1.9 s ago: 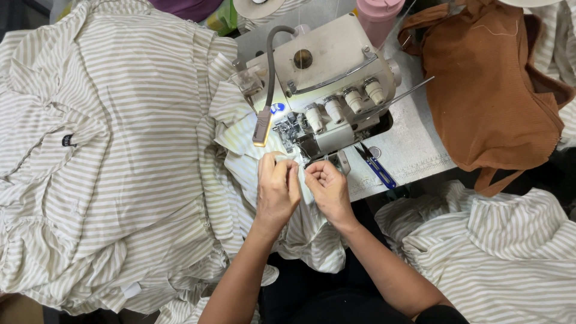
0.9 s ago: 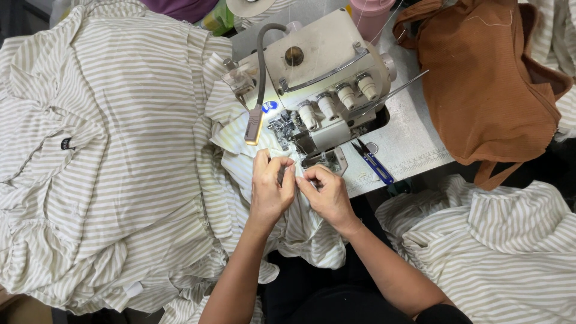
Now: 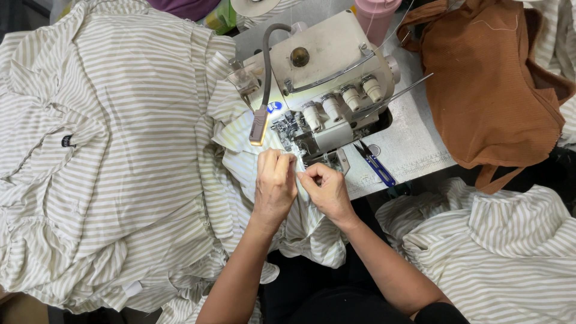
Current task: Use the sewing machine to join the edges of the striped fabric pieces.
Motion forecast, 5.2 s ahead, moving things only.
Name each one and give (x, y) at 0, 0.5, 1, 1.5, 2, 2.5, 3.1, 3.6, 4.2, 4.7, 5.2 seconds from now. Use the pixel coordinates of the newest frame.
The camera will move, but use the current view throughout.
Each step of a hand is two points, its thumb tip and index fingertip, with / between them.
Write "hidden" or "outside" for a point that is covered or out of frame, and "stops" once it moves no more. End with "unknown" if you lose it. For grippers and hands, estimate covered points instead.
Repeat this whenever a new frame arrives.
left hand: (291, 162)/(293, 160) (288, 159)/(285, 147) (290, 161)/(290, 152) (294, 158)/(281, 151) (290, 164)/(290, 154) (290, 164)/(294, 157) stops
right hand: (299, 173)/(300, 178) (297, 171)/(298, 176) (297, 173)/(298, 177) (296, 179)/(295, 178) (300, 176)/(304, 183) (303, 178)/(304, 184) (302, 176)/(302, 181) (305, 176)/(303, 181) (306, 175)/(310, 192) (300, 183)/(305, 190) (302, 178)/(304, 185)

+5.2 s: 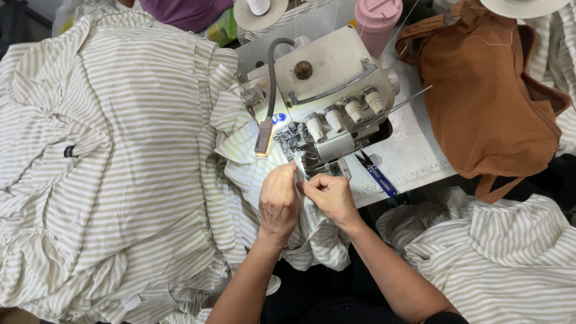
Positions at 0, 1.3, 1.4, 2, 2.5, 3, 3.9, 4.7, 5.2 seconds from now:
beige and white striped garment: (275, 189) (273, 190) (273, 190) (273, 191) (275, 189) (276, 190) (285, 184) (277, 195) (269, 185)
left hand: (292, 175)/(295, 163) (290, 172)/(294, 160) (289, 173)/(293, 160) (293, 177)/(294, 164) (293, 174)/(297, 162) (292, 175)/(300, 163) (286, 219)/(264, 211) (227, 151)/(224, 142) (217, 132)/(210, 128)
right hand: (300, 185)/(303, 191) (298, 184)/(301, 189) (298, 184)/(301, 189) (298, 180)/(301, 187) (301, 179)/(303, 185) (302, 175)/(305, 182) (306, 182)/(314, 192) (308, 189)/(315, 194) (307, 199)/(312, 206)

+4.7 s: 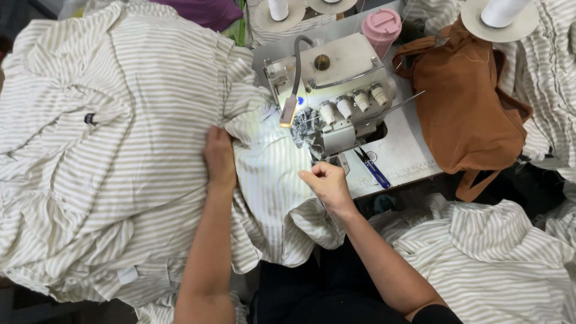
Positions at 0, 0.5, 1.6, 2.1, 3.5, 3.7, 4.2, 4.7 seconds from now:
beige and white striped garment: (273, 178) (267, 167) (256, 171) (256, 170) (257, 160) stops
left hand: (229, 136)/(228, 128) (223, 117)/(217, 112) (299, 188)/(298, 189) (300, 188)/(298, 190) (279, 149)/(282, 142) (273, 134)/(276, 128) (281, 138)/(284, 138) (291, 148)/(290, 149)
right hand: (302, 172)/(308, 177) (301, 180)/(304, 187) (307, 189)/(304, 182) (305, 192)/(302, 187) (302, 174)/(302, 179) (298, 160)/(299, 164) (293, 148)/(295, 153) (303, 156)/(303, 155)

